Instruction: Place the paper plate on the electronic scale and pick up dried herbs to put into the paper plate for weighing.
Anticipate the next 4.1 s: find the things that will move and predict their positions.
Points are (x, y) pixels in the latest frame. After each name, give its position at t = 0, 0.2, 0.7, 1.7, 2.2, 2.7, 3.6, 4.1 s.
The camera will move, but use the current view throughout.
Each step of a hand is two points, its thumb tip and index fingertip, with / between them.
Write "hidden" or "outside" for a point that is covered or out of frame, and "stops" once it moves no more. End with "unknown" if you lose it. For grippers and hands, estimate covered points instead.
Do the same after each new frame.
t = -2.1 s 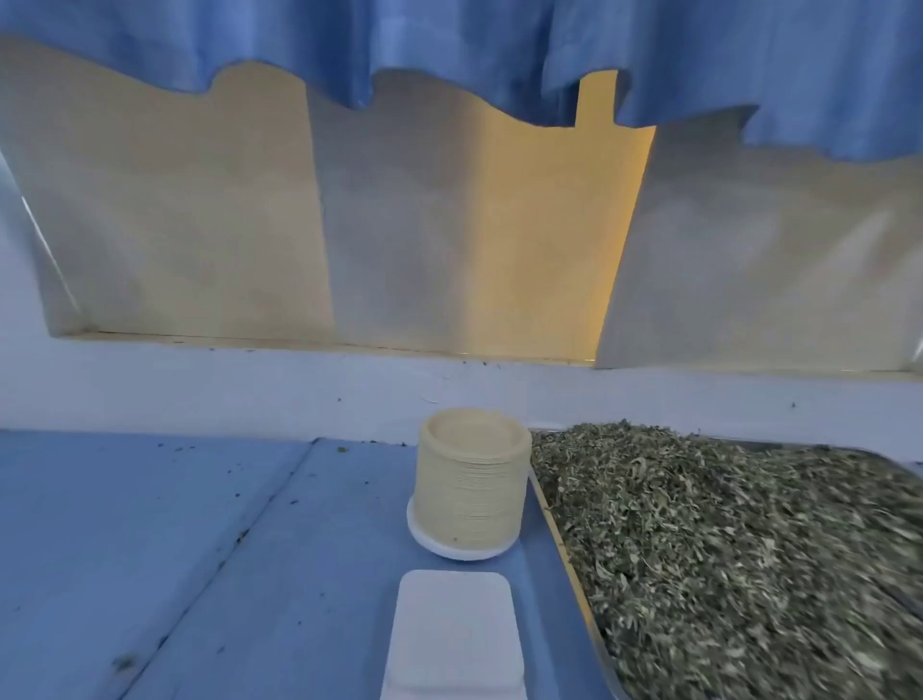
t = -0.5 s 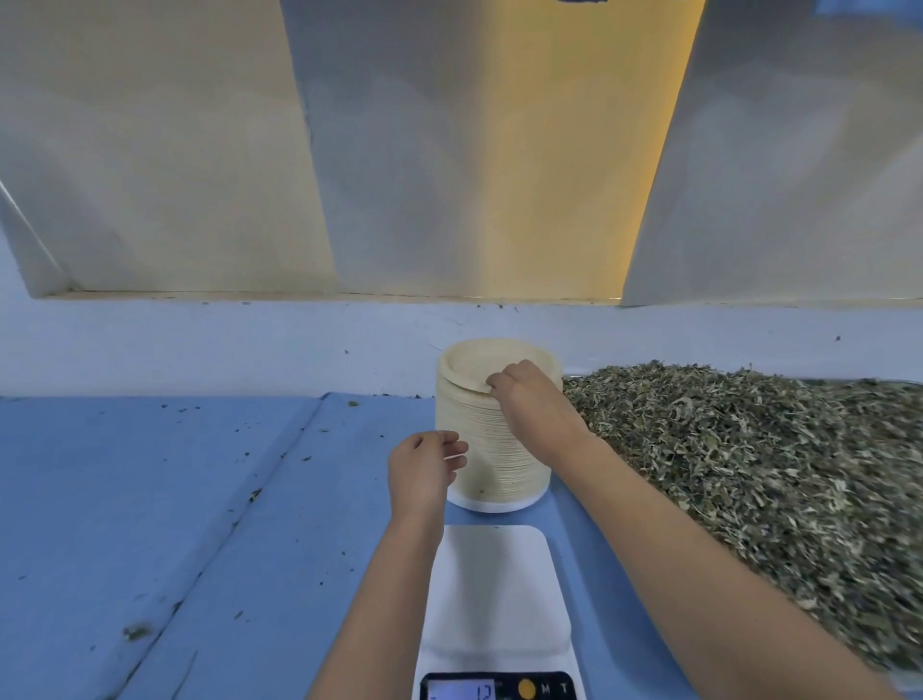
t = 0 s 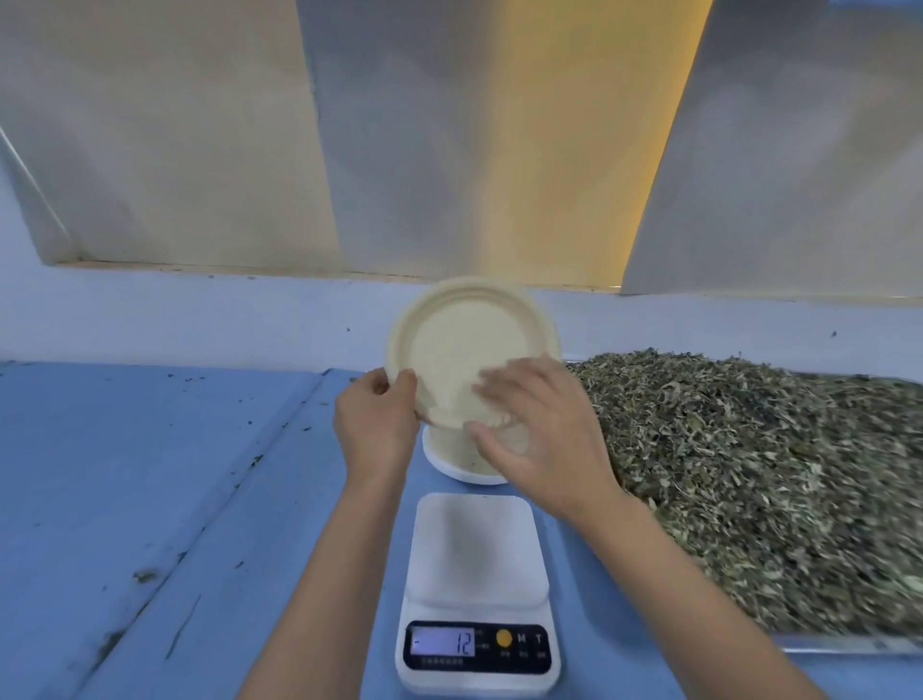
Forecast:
beige paper plate: (473, 354) (485, 441) (473, 531) stops
handful of dried herbs: hidden hidden hidden hidden (676, 516) (683, 502) (483, 492) (463, 525)
left hand: (402, 380)/(398, 411) (412, 440)/(403, 404) (385, 517)/(398, 541) (611, 507)/(645, 510) (607, 495)/(615, 477) (609, 487)/(611, 478) (377, 444)/(393, 419) (393, 459)/(406, 432)
right hand: (477, 407)/(479, 380) (563, 426)/(569, 383) (547, 503)/(528, 503) (638, 555)/(655, 518) (685, 486)/(682, 466) (689, 486)/(676, 467) (479, 453)/(474, 438) (454, 476)/(458, 465)

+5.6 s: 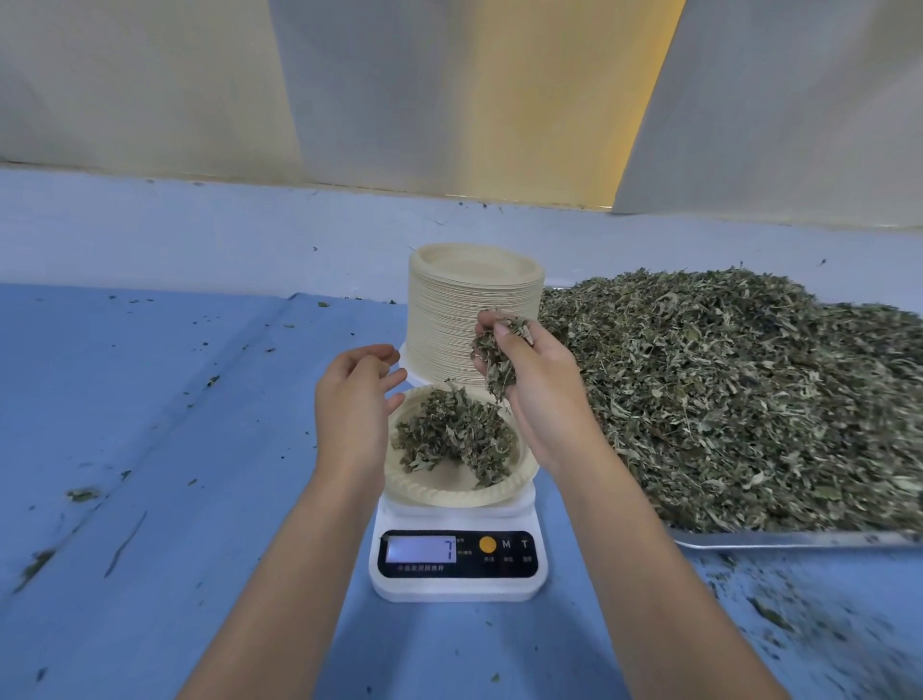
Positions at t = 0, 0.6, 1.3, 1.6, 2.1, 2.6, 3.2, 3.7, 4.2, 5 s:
beige paper plate: (459, 446) (459, 446) (459, 446) (459, 446) (459, 446) (459, 446) (447, 437) (382, 386) (314, 349) (340, 317)
handful of dried herbs: (453, 433) (453, 433) (453, 433) (453, 433) (453, 433) (453, 433) (446, 425) (377, 372) (306, 337) (337, 309)
left hand: (371, 369)/(392, 349) (388, 366)/(410, 347) (554, 372)/(595, 368) (545, 381)/(580, 372) (514, 371)/(546, 361) (357, 381)/(384, 352) (367, 401)/(362, 379) (303, 381)/(307, 391) (256, 366)/(267, 380) (336, 340)/(349, 343)
right hand: (492, 326)/(477, 316) (519, 330)/(499, 318) (654, 431)/(617, 402) (661, 417)/(626, 392) (579, 375)/(567, 360) (540, 380)/(528, 364) (509, 384)/(495, 371) (466, 374)/(431, 337) (380, 330)/(362, 310) (360, 346)/(357, 352)

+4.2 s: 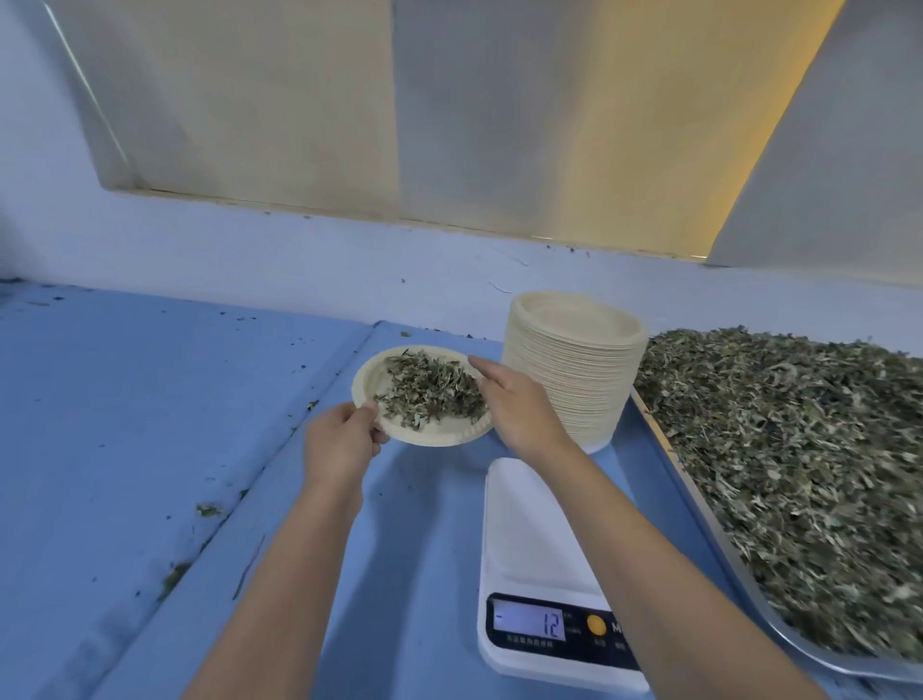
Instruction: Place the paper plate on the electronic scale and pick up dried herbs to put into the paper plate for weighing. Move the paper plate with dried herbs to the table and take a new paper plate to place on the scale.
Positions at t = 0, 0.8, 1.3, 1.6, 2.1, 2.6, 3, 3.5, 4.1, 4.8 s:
beige paper plate: (425, 395) (434, 357) (445, 349) stops
beige paper plate: (578, 319) (578, 319) (578, 319) (578, 319) (578, 319) (578, 319) (578, 318) (579, 289) (567, 435) (569, 507)
handful of dried herbs: (428, 388) (434, 352) (445, 343) (450, 336) stops
left hand: (368, 404)/(379, 420) (425, 376)/(436, 379) (425, 366)/(430, 361) (432, 346)/(445, 349) (436, 346)/(446, 341) (436, 376)/(457, 358) (471, 385)/(489, 372) (493, 367)/(517, 361) (492, 421)/(484, 390) (467, 440)/(487, 459)
right hand: (485, 380)/(466, 357) (451, 386)/(449, 393) (446, 376)/(438, 383) (439, 359)/(435, 363) (435, 349)/(424, 354) (574, 316)/(561, 304) (592, 339)/(567, 332) (598, 341)/(579, 313) (661, 408)/(657, 376) (653, 471)/(649, 478)

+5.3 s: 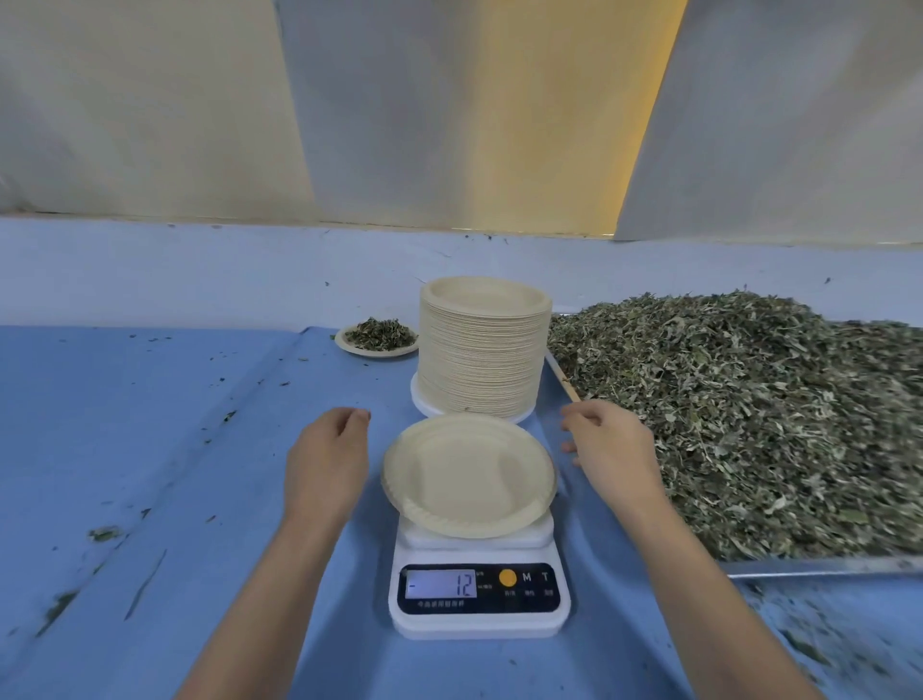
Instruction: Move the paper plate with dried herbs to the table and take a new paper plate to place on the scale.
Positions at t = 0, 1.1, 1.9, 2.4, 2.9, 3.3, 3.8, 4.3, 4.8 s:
handful of dried herbs: hidden (640, 459) (669, 442) (673, 433) (536, 395) (473, 431) (462, 460) (467, 468) (467, 468)
left hand: (357, 407)/(372, 421) (575, 420)/(612, 432) (552, 415)/(587, 426) (547, 413)/(580, 424) (421, 363)/(451, 360) (388, 359)/(422, 354) (389, 360)/(422, 357) (404, 361)/(437, 362) (420, 365)/(450, 364)
right hand: (578, 419)/(563, 423) (653, 444)/(640, 438) (679, 401)/(664, 396) (687, 392)/(682, 384) (550, 357)/(532, 350) (453, 409)/(447, 401) (475, 388)/(454, 392) (499, 379)/(475, 374) (489, 385)/(468, 383)

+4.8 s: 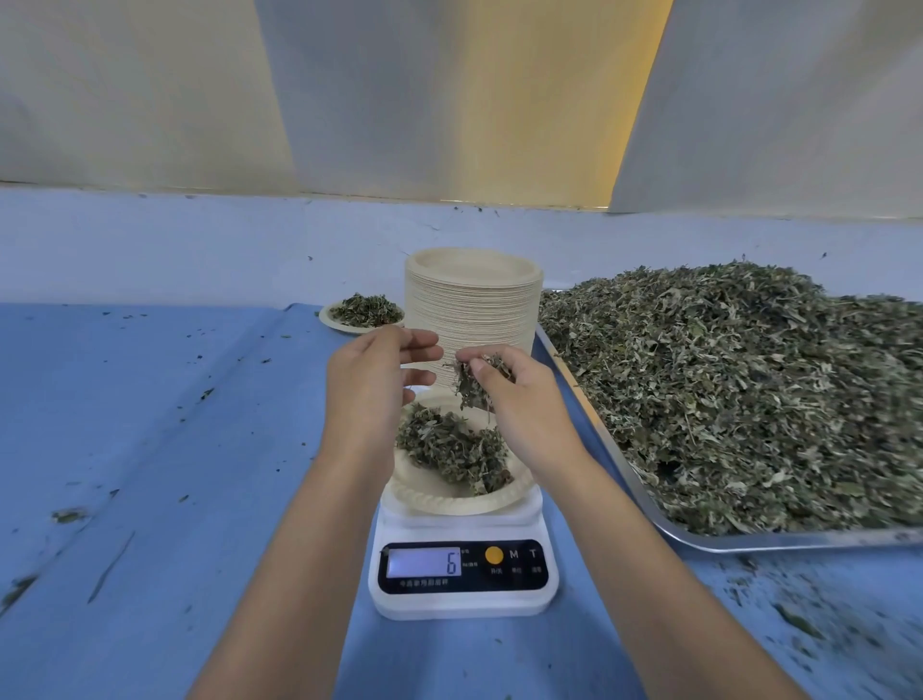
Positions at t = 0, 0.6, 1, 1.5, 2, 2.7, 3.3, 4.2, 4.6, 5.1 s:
pinch of dried herbs: hidden hidden hidden hidden hidden (622, 441) (629, 405) (470, 393) (462, 372) (491, 355)
left hand: (402, 334)/(433, 333) (403, 337)/(434, 336) (401, 336)/(432, 338) (401, 339)/(433, 340) (419, 341)/(452, 342) (464, 350)/(498, 358) (451, 348)/(485, 356) (414, 332)/(448, 335) stops
right hand: (476, 357)/(453, 354) (467, 362)/(445, 371) (487, 357)/(464, 357) (457, 369)/(462, 338) (535, 353)/(514, 347) (645, 446)/(614, 447) (639, 396)/(627, 389) (478, 377)/(467, 370) (464, 367)/(457, 356) (493, 345)/(500, 328)

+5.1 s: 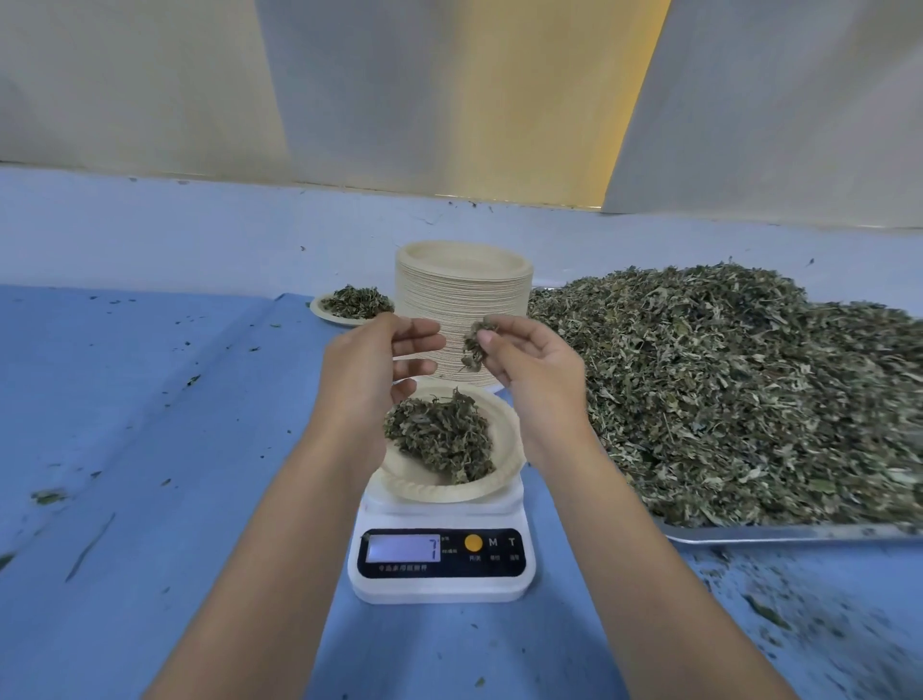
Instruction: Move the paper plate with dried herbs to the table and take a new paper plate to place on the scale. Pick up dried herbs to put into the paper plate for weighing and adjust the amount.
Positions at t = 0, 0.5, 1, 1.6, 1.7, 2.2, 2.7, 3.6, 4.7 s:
beige paper plate: (443, 440) (443, 440) (443, 440) (443, 440) (443, 440) (428, 438) (305, 362) (321, 345) (322, 339)
handful of dried herbs: (440, 434) (440, 434) (440, 434) (440, 434) (440, 434) (431, 431) (313, 363) (327, 348) hidden
pinch of dried herbs: (476, 346) (634, 388) hidden hidden hidden hidden hidden hidden hidden
left hand: (405, 323)/(436, 325) (500, 334)/(533, 343) (482, 335)/(513, 342) (341, 363)/(347, 374) (346, 385)/(343, 402) (350, 422)/(353, 437) (254, 382)/(255, 394) (315, 384)/(305, 372) (333, 324)/(350, 315)
right hand: (478, 336)/(486, 319) (638, 382)/(633, 374) (603, 376)/(588, 360) (517, 399)/(509, 402) (515, 403)/(506, 407) (500, 398)/(490, 413) (419, 358)/(409, 381) (367, 343)/(366, 356) (448, 257)/(441, 258)

